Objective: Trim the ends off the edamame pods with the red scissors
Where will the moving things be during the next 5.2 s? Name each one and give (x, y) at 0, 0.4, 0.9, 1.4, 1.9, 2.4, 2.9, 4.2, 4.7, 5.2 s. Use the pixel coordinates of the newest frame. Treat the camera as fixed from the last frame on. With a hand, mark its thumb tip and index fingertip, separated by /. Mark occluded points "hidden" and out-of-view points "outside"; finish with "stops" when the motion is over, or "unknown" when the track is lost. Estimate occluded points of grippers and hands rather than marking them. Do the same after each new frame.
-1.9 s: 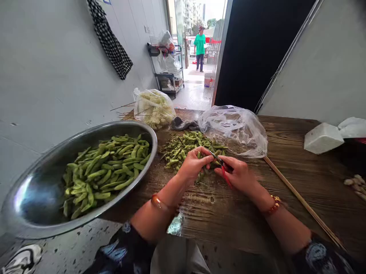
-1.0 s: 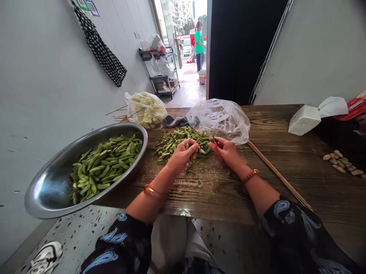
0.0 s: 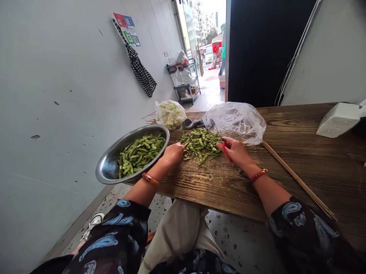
red-handled scissors: (224, 147) (223, 146) (223, 146) (224, 144) (228, 139) (231, 137) (224, 143) (232, 140) (227, 141) (221, 151)
handful of green edamame pods: hidden hidden (186, 143) (195, 141) (218, 147) (206, 148) (213, 150) (220, 138) (210, 138) (208, 143)
left hand: (184, 152)/(183, 155) (187, 147)/(187, 146) (186, 146)/(189, 144) (200, 139)/(199, 142) (219, 150)/(218, 149) (209, 146)/(209, 145) (216, 149)/(212, 154) (224, 139)/(227, 139) (211, 138)/(215, 139) (210, 139)/(209, 147)
right hand: (217, 144)/(217, 141) (217, 144)/(218, 141) (217, 145)/(218, 142) (216, 144)/(217, 139) (219, 141)/(220, 132) (221, 142)/(222, 132) (214, 148)/(214, 139) (222, 137)/(225, 133) (217, 142)/(220, 135) (214, 153)/(215, 143)

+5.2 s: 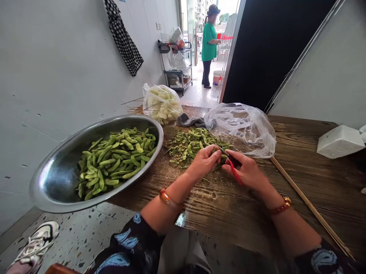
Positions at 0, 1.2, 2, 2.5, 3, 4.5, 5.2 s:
red-handled scissors: (231, 164) (231, 158) (242, 155) (231, 162) (229, 164) (229, 164) (235, 159)
handful of green edamame pods: (219, 155) (223, 162) (228, 159) (221, 155) (221, 157) (217, 153) hidden
left hand: (225, 151)/(220, 159) (226, 167)/(231, 170) (235, 165)/(232, 166) (225, 153)/(223, 157) (226, 157)/(226, 160) (220, 153)/(218, 153) (194, 134)/(211, 139)
right hand: (223, 166)/(223, 152) (226, 162)/(226, 147) (230, 158)/(230, 145) (223, 165)/(223, 152) (222, 167)/(222, 155) (222, 165)/(222, 156) (227, 159)/(226, 150)

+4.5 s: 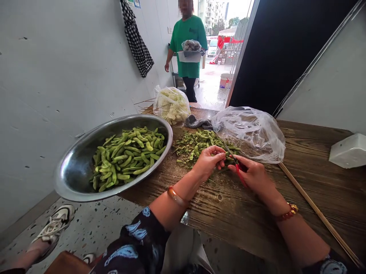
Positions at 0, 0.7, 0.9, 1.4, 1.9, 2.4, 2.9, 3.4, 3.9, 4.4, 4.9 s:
red-handled scissors: (237, 166) (243, 161) (243, 162) (244, 161) (245, 161) (236, 167) (235, 166) (237, 166) (239, 163) (242, 164) (239, 166)
handful of green edamame pods: (225, 155) hidden hidden hidden (205, 148) (225, 157) (228, 159) (228, 158) (215, 149) (225, 154) (217, 149)
left hand: (228, 155)/(225, 154) (203, 134)/(220, 140) (200, 132)/(203, 139) (199, 152)/(194, 152) (211, 147)/(206, 146) (230, 156)/(228, 158) (233, 161)/(232, 161) (232, 161)/(231, 160) (217, 144)/(212, 145) (229, 152)/(223, 154) (221, 147)/(218, 147)
right hand: (229, 166)/(229, 158) (234, 161)/(234, 152) (235, 160)/(234, 153) (236, 160)/(235, 152) (237, 159)/(235, 151) (228, 170)/(228, 157) (228, 170)/(229, 155) (230, 167)/(229, 158) (231, 164)/(230, 154) (231, 164)/(232, 154) (231, 165)/(229, 159)

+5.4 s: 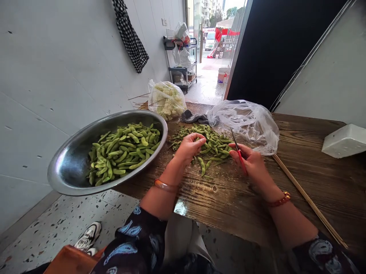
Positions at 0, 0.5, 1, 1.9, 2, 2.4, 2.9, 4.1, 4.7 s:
red-handled scissors: (239, 153) (238, 153) (234, 155) (229, 159) (229, 160) (228, 160) (228, 160) (233, 157) (236, 155)
handful of green edamame pods: (200, 141) (203, 146) (210, 145) (218, 151) (218, 152) (217, 152) hidden (210, 147) (205, 147)
left hand: (208, 140)/(204, 141) (206, 147)/(206, 149) (219, 145)/(216, 146) (223, 152)/(222, 154) (223, 152)/(222, 154) (221, 154)/(220, 156) unknown
right hand: (229, 152)/(228, 147) (230, 152)/(228, 147) (226, 156)/(224, 147) (222, 161)/(222, 154) (222, 161)/(221, 154) (221, 162)/(220, 158) (222, 162)/(219, 159) (225, 157)/(223, 153) (228, 153)/(224, 150)

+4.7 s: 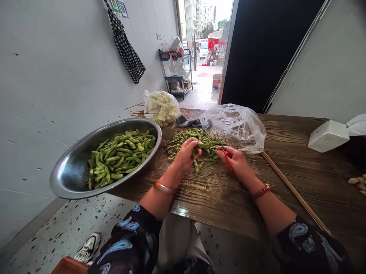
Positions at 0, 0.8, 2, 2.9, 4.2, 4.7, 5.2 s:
red-handled scissors: (225, 155) (232, 150) (238, 147) hidden hidden hidden (241, 146)
handful of green edamame pods: (196, 148) (148, 137) hidden hidden hidden hidden hidden
left hand: (201, 142)/(197, 144) (154, 141)/(154, 129) (208, 157)/(211, 154) (207, 145)/(208, 141) (178, 151)/(184, 150) (194, 146)/(197, 145) (214, 164)/(216, 158)
right hand: (217, 153)/(216, 151) (225, 148)/(222, 147) (231, 143)/(228, 142) unknown

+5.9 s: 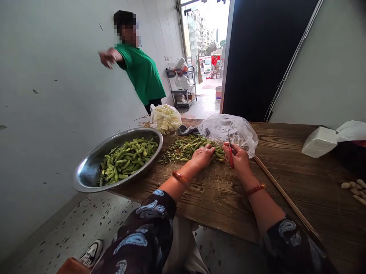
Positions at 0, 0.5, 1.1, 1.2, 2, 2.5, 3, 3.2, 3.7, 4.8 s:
red-handled scissors: (230, 151) (231, 150) (227, 153) (225, 154) (226, 150) (230, 149) (225, 150) (223, 150) (218, 159) (218, 160)
green edamame pod: (210, 150) (198, 145) (197, 146) (197, 147) (203, 151) (201, 150) (212, 155) (212, 157) (206, 152) (206, 152)
left hand: (213, 156)/(217, 151) (205, 144)/(205, 144) (203, 143)/(201, 141) (200, 144)/(201, 141) (206, 151)/(209, 150) (205, 147)/(206, 147) (211, 157)/(211, 160) (214, 160)/(214, 164) (205, 149)/(205, 152) (204, 151)/(205, 151)
right hand: (224, 147)/(223, 146) (225, 147)/(224, 145) (219, 150)/(220, 147) (217, 152)/(218, 150) (216, 151)/(221, 144) (219, 149)/(224, 143) (215, 152)/(218, 145) (213, 153)/(216, 146) (210, 158)/(213, 150) (210, 159)/(212, 153)

